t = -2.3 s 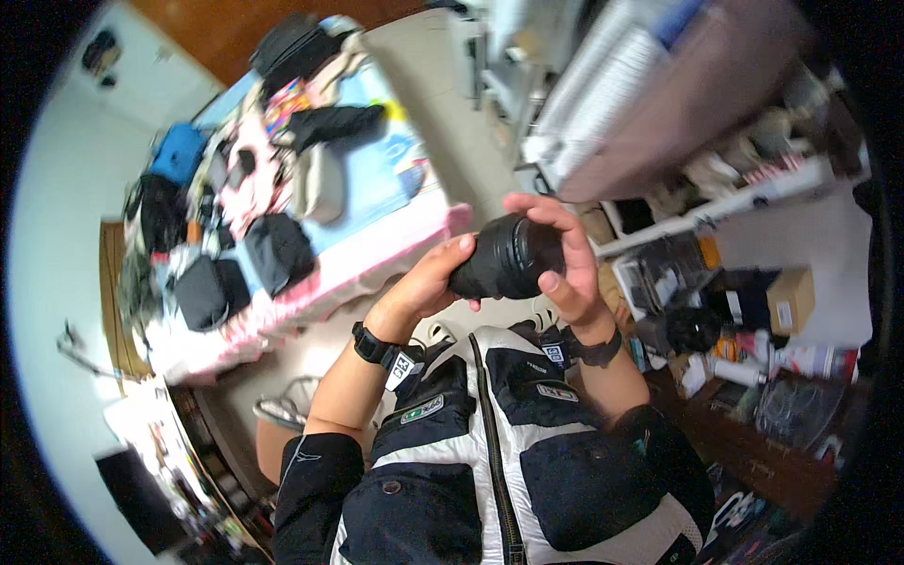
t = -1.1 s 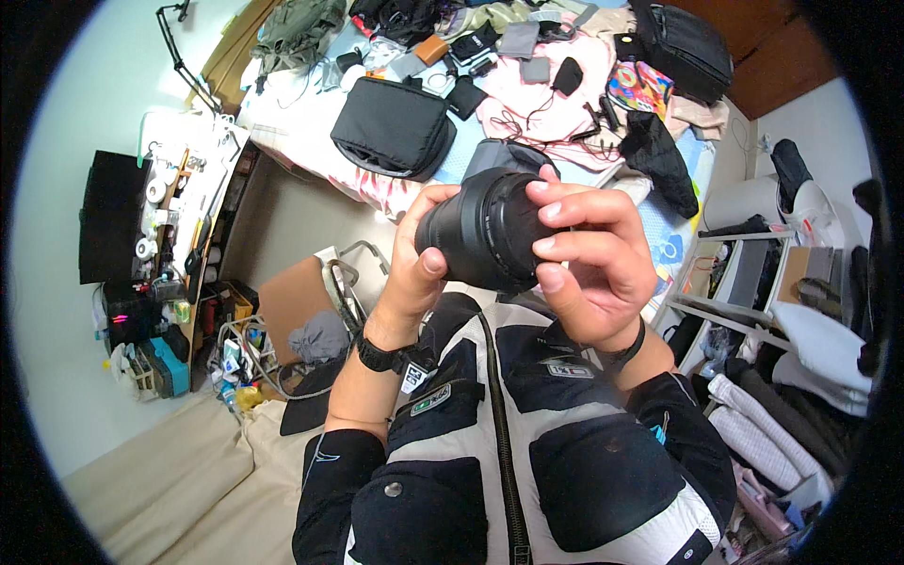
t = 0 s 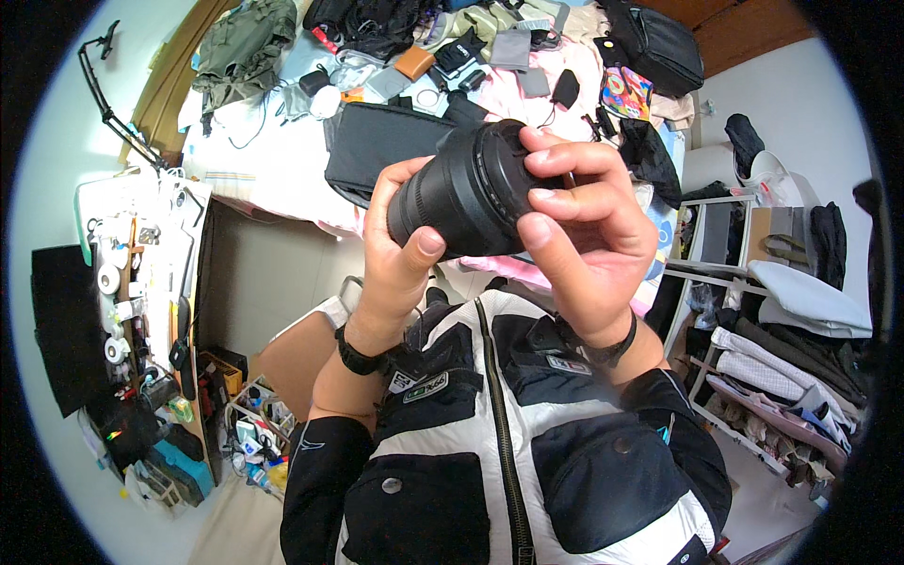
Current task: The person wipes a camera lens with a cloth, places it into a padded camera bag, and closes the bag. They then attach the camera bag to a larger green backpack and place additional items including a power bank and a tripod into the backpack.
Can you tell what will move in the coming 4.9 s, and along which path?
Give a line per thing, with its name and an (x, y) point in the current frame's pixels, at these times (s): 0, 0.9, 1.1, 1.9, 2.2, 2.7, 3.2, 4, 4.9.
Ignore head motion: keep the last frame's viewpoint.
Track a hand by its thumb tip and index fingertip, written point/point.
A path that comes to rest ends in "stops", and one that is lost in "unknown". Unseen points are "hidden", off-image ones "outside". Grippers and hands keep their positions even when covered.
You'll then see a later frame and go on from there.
black camera lens: (466, 191) (521, 160) (499, 165) (422, 202) (442, 223) (473, 216) (440, 170) (394, 145) (439, 155)
left hand: (434, 236)/(431, 160) (511, 201)/(458, 139) (509, 208)/(445, 144) (419, 215)/(389, 188) (439, 240)/(421, 201) (473, 240)/(455, 195) (441, 187)/(421, 150) (383, 153)/(391, 121) (302, 109)/(301, 104)
right hand: (518, 225)/(531, 205) (591, 189)/(602, 172) (583, 191)/(591, 182) (565, 263)/(569, 267) (523, 231)/(512, 208) (483, 207)/(481, 196) (453, 158)/(433, 154) (410, 137)/(402, 138) (466, 143)/(437, 153)

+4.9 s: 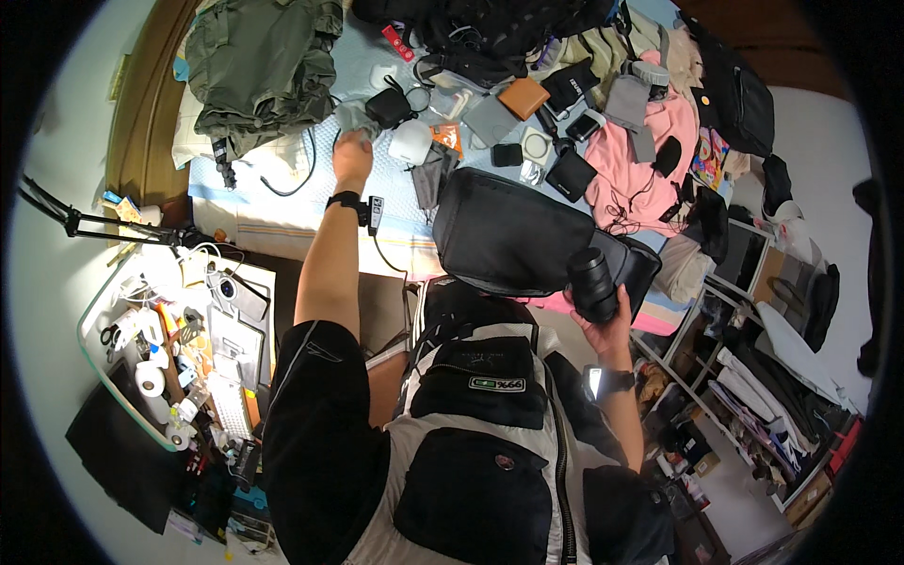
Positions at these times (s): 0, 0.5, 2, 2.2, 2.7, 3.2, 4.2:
black camera lens: (592, 282) (590, 278) (577, 263) (558, 266) (546, 264) (540, 261) (545, 253)
gray cloth pouch: (432, 175) (432, 175) (482, 201) (480, 202) (482, 199) (481, 199) (499, 201)
left hand: (367, 141)/(361, 130) (393, 180)/(386, 170) (520, 235)/(513, 226) (514, 235)/(510, 220) (504, 245)/(506, 227) (509, 235)/(503, 233) (522, 241)/(528, 231)
right hand: (623, 284)/(587, 275) (620, 277)/(585, 269) (610, 260)/(586, 255) (582, 261)/(568, 255) (562, 257)/(556, 248) (557, 256)/(549, 244) (552, 258)/(551, 219)

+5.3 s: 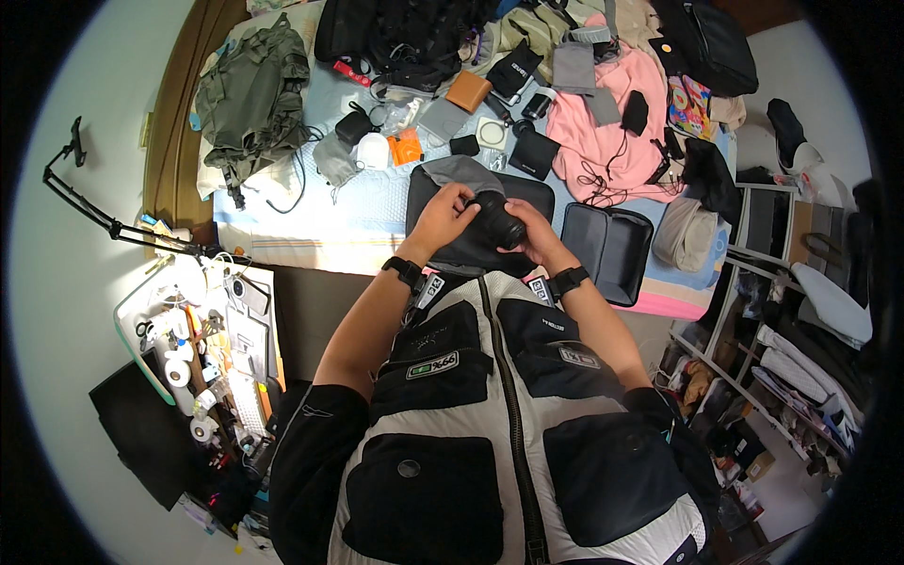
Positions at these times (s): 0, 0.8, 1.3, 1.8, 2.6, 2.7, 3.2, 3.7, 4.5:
gray cloth pouch: (463, 174) (465, 176) (476, 172) (495, 182) (474, 170) (474, 169) (488, 173) (493, 172) (501, 166)
left hand: (473, 206)/(468, 199) (460, 207)/(460, 196) (471, 202)/(468, 190) (469, 199)/(468, 185) (487, 195)/(493, 189) (489, 193)/(497, 188) (485, 205)/(495, 193) (470, 190)/(466, 182) (474, 182)/(479, 175)
right hand: (508, 205)/(503, 204) (509, 207)/(502, 205) (511, 200)/(507, 198) (505, 209)/(502, 208) (518, 205)/(520, 189) (514, 208)/(520, 185) (516, 209)/(510, 197) stops

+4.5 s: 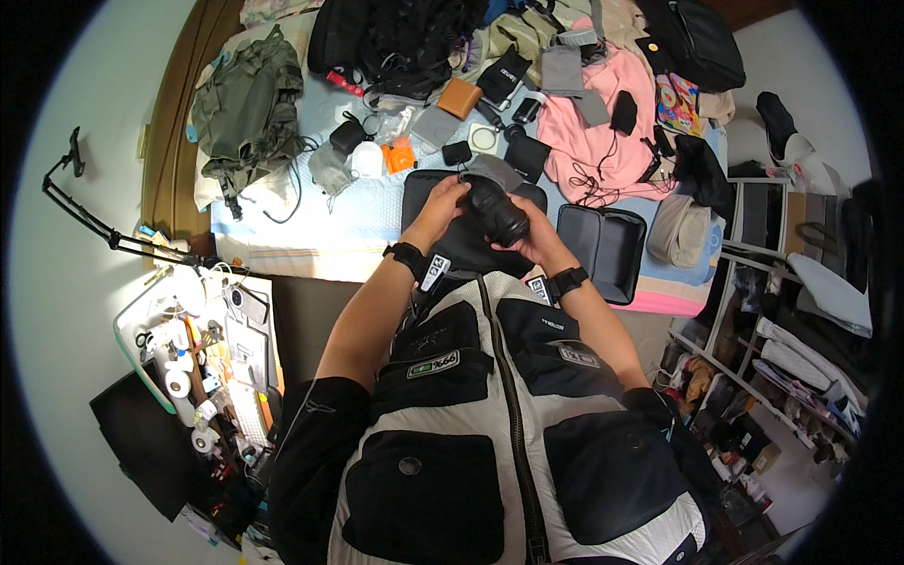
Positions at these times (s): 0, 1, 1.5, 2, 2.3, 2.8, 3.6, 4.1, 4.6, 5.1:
black camera lens: (497, 212) (498, 208) (502, 209) (501, 208) (502, 209) (476, 236) (480, 267) (479, 275) stops
gray cloth pouch: (493, 169) (462, 170) (466, 169) (452, 173) (451, 174) (474, 186) (479, 220) (490, 218) (490, 227) (492, 228)
left hand: (467, 186)/(472, 180) (462, 193)/(463, 179) (476, 203)/(475, 178) (472, 196)/(480, 173) (474, 193)/(481, 173) (469, 215)/(458, 203) (462, 241)/(459, 240) (462, 253)/(457, 250) (458, 262)/(458, 253) (454, 259)/(457, 245)
right hand: (515, 197)/(498, 199) (518, 195)/(495, 198) (522, 197)/(503, 197) (514, 195)/(500, 182) (509, 194)/(499, 184) (496, 216)/(490, 207) (496, 238)/(499, 236) (499, 256)/(501, 254) (505, 264)/(507, 260) (502, 262)/(504, 259)

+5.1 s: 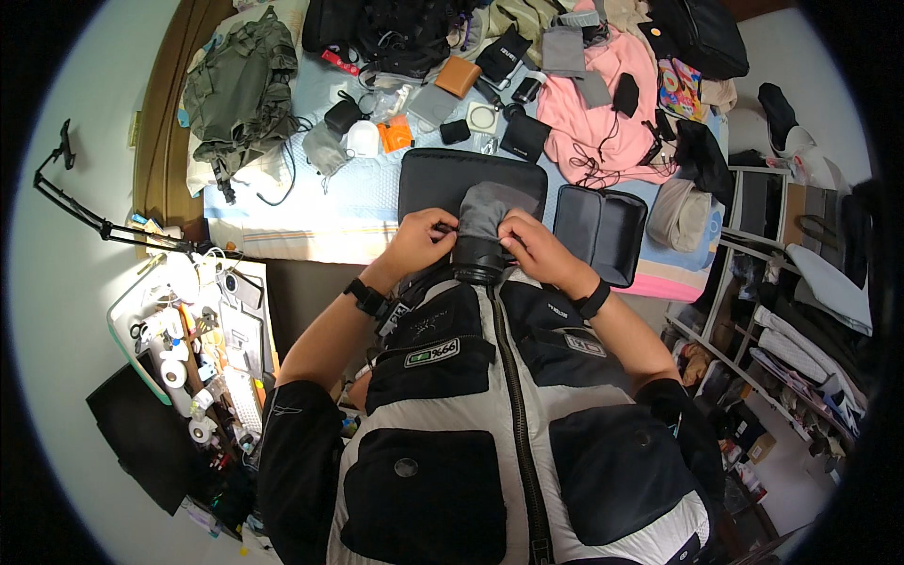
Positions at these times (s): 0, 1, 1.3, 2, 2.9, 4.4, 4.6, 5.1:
black camera lens: (479, 257) (445, 256) (408, 269) (366, 256) (410, 220) (505, 190) stops
gray cloth pouch: (492, 208) (502, 156) (362, 46) stops
small orange packet: (394, 134) (394, 134) (394, 134) (413, 130) (558, 214) (454, 303) (452, 308) (458, 310)
left hand: (454, 238)/(457, 224) (450, 267)/(457, 231) (414, 264)/(422, 237) (360, 250)/(367, 239) (402, 207)/(415, 205) (511, 170)/(510, 181) (521, 176)/(515, 187) (519, 179)/(495, 167)
right hand: (504, 242)/(506, 238) (493, 143)/(499, 150) (403, 139)/(402, 135) (411, 165)/(411, 143) (557, 190)/(552, 192) (425, 299)/(430, 287) (428, 302)/(422, 290) (436, 304)/(428, 290)

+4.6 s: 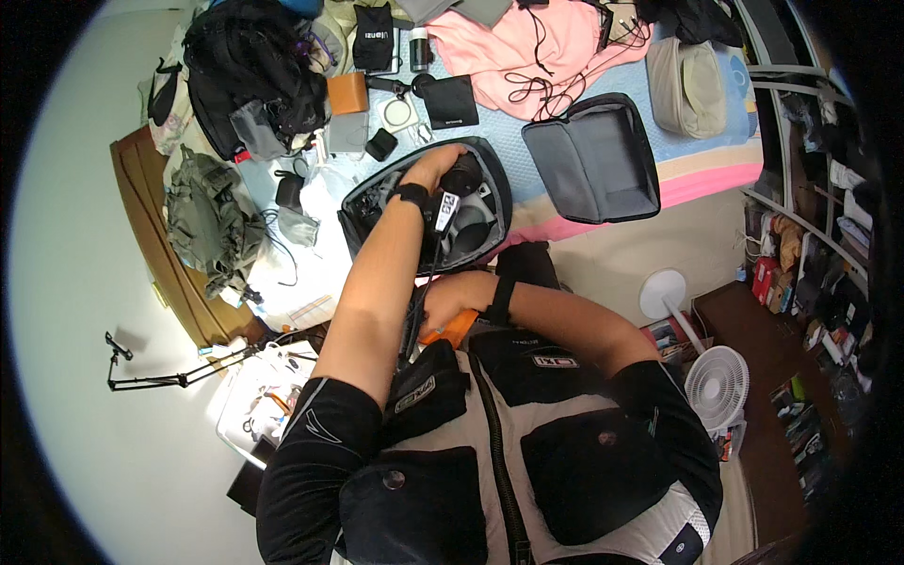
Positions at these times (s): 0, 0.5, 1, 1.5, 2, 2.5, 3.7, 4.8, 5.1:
black padded camera bag: (427, 208) (427, 211) (426, 210) (426, 211) (426, 211) (426, 211) (404, 231) (411, 229) (423, 231)
small orange packet: (452, 329) (459, 329) (461, 325) (488, 249) (475, 217) stops
round black pad: (472, 232) hidden hidden hidden hidden hidden (484, 209) (480, 232) hidden
left hand: (467, 150)/(470, 163) (466, 155)/(441, 153) (477, 168)/(443, 151) (465, 176)/(451, 155) (457, 188)/(466, 168) (424, 265)/(419, 251) (328, 323)/(312, 297) (312, 262)/(313, 256) (361, 203)/(365, 187)
right hand: (422, 338)/(421, 321) (431, 335)/(427, 318) (433, 330)/(420, 318) (480, 231)/(487, 235) (490, 220)/(491, 197) (481, 218)/(493, 209) (495, 220)/(508, 218) (494, 228)/(488, 213) (531, 182)/(528, 185)

